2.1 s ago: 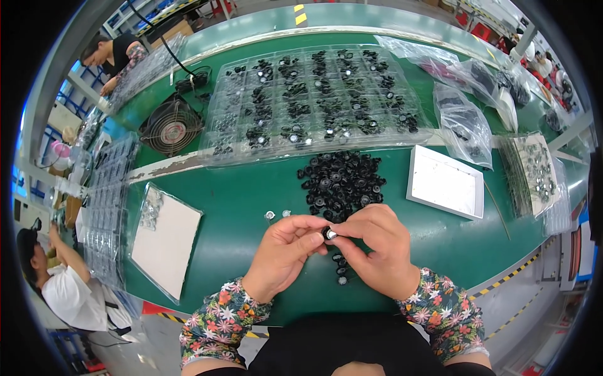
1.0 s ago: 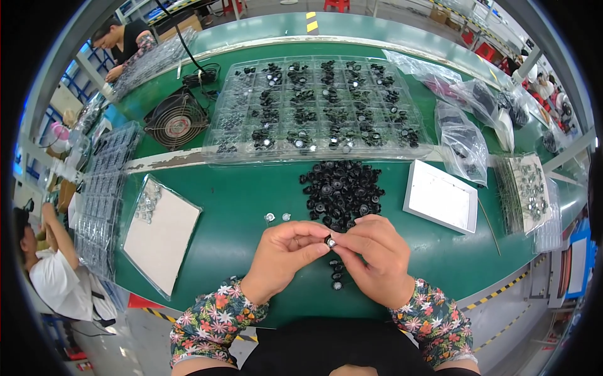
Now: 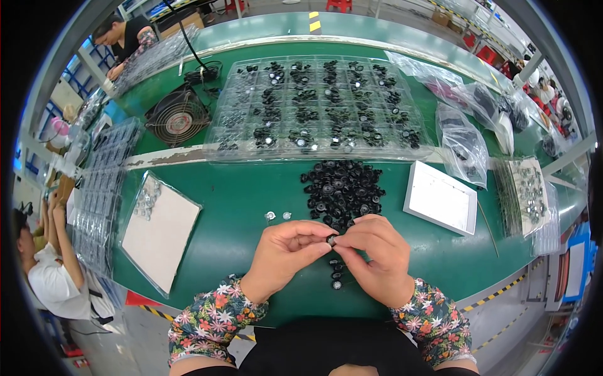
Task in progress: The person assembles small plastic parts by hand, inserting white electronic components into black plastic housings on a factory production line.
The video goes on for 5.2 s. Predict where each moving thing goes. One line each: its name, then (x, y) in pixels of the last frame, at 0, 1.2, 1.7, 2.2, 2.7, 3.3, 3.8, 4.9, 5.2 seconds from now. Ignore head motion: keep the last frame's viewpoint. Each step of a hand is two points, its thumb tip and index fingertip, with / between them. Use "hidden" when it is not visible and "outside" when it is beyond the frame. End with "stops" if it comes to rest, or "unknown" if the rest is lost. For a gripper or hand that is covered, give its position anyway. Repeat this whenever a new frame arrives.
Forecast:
black housing with white wired component: (332, 241) (336, 245) (329, 238) (327, 237) (326, 235) (320, 237) (332, 248) hidden hidden
left hand: (327, 248)/(334, 231) (332, 254)/(340, 239) (326, 244)/(334, 230) (329, 244)/(334, 230) (326, 246)/(334, 226) (320, 245)/(322, 229) (332, 255)/(333, 243) (344, 286)/(350, 264) (343, 282)/(346, 271)
right hand: (341, 246)/(345, 240) (340, 247)/(348, 235) (340, 242)/(347, 236) (337, 241)/(345, 239) (340, 239)/(339, 236) (368, 243)/(369, 239) (383, 249)/(383, 245) (362, 289)/(365, 262) (360, 291)/(361, 269)

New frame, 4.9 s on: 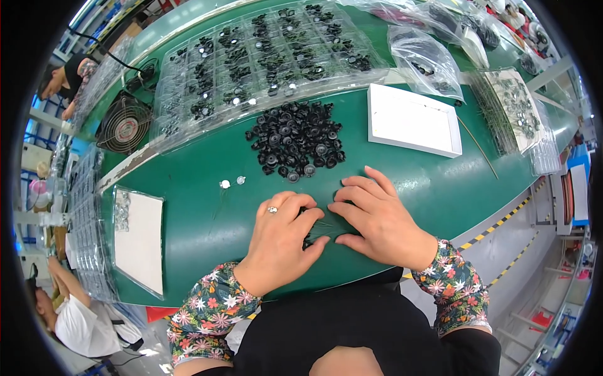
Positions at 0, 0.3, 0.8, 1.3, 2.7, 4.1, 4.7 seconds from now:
bunch of assembled black housings with wires: (307, 241) (306, 238) (307, 231) (318, 225) hidden (211, 50) hidden
left hand: (326, 242)/(325, 217) (323, 237)/(322, 225) (321, 234)/(318, 229) (325, 237)/(317, 215) (288, 230)/(286, 217) (299, 227)/(295, 219) (308, 251)/(306, 238)
right hand: (347, 241)/(339, 210) (345, 243)/(337, 219) (338, 231)/(339, 226) (343, 232)/(350, 225) (208, 50)/(213, 50) (222, 47)/(218, 48) (212, 21)/(206, 25)

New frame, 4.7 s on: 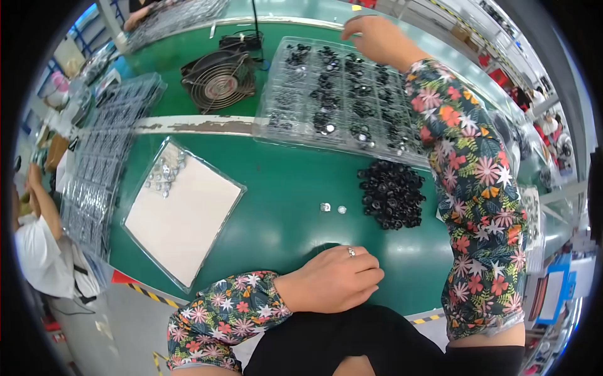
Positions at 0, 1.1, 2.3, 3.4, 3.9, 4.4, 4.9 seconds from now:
round white wired component: (342, 210) (336, 213) (376, 227) (378, 254) (379, 255) (381, 248) (370, 227)
left hand: (373, 289)/(378, 278) (335, 220)/(342, 213) (364, 225)/(372, 216) (373, 251)/(376, 246) (374, 255)/(375, 251) (375, 248)/(378, 243) (363, 226)/(372, 222)
right hand: (356, 42)/(344, 40) (340, 60)/(336, 54) (393, 231)/(398, 221) (390, 253)/(402, 249) (389, 255)/(394, 252) (393, 251)/(401, 248) (462, 209)/(466, 206)

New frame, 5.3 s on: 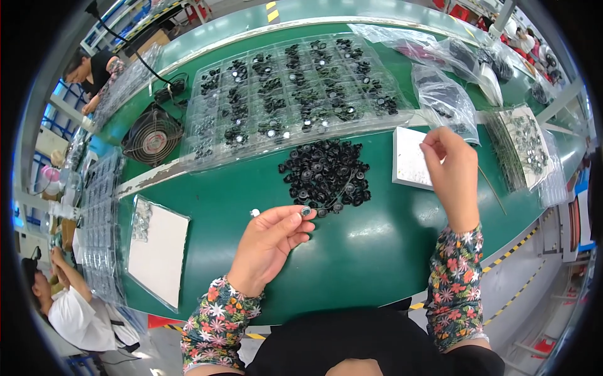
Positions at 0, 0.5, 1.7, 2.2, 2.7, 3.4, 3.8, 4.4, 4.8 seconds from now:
round white wired component: (305, 212) (310, 223) (336, 200) (319, 220) (319, 223) (319, 227) (317, 228) (321, 229) (324, 236)
black plastic housing: hidden hidden (299, 203) (308, 220) (314, 222) (317, 225) (316, 226) (321, 227) (323, 234)
left hand: (296, 215)/(310, 209) (303, 221)/(318, 218) (302, 212)/(299, 197) (311, 233)/(315, 210) (306, 227)/(312, 209) (313, 235)/(319, 219) (315, 234)/(318, 220) (315, 237)/(320, 219) (321, 245)/(328, 230)
right hand: (427, 149)/(432, 147) (328, 229)/(323, 217) (349, 207)/(351, 196) (328, 227)/(330, 214) (330, 229)/(330, 217) (332, 232)/(332, 220) (329, 233)/(330, 221) (327, 233)/(332, 219) (329, 239)/(332, 219)

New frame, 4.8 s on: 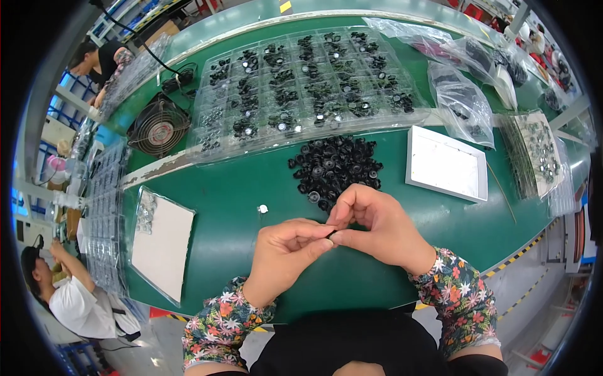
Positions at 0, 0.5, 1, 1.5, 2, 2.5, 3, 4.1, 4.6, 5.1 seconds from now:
round white wired component: (332, 236) (325, 222) (324, 221) (324, 220) (322, 220) (325, 228) (323, 228) (331, 237) stops
black plastic housing: (331, 234) (325, 220) (322, 224) (324, 220) (322, 220) (325, 228) (323, 228) (332, 237) stops
left hand: (329, 245)/(336, 230) (319, 225)/(324, 210) (326, 229)/(326, 220) (327, 229)/(331, 207) (325, 227)/(327, 208) (331, 241)/(334, 215) (327, 241)/(333, 217) (334, 248)/(341, 224) stops
right hand: (337, 239)/(341, 219) (338, 225)/(340, 215) (335, 230)/(337, 220) (338, 217)/(339, 214) (340, 221)/(339, 216) (347, 232)/(344, 229) (357, 231)/(358, 228) (354, 243)/(355, 232) (355, 239)/(356, 238) (355, 239)/(356, 238)

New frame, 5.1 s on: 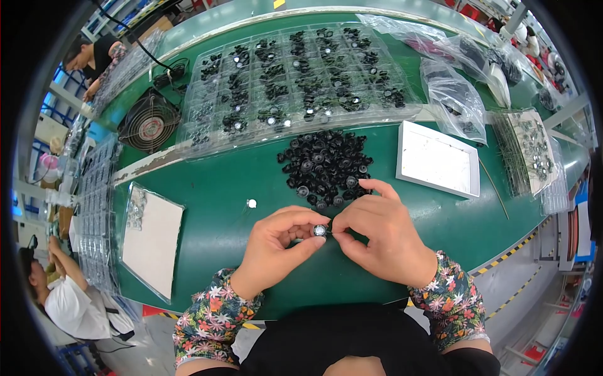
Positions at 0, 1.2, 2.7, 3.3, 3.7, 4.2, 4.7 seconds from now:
round white wired component: (319, 230) (325, 258) stops
black plastic housing: (319, 230) (326, 258) stops
round white wired component: (252, 203) (253, 203) (328, 211) (315, 235) (316, 241) (315, 238) (318, 243)
left hand: (324, 243)/(331, 218) (255, 207)/(255, 195) (299, 225)/(298, 214) (312, 232)/(314, 225) (312, 240)/(312, 226) (311, 241)/(316, 228) (314, 249)/(318, 234)
right hand: (346, 234)/(346, 233) (335, 227)/(339, 217) (336, 214)/(338, 211) (326, 231)/(324, 227) (328, 238)/(328, 230) (331, 239)/(334, 230) (331, 243)/(336, 234)

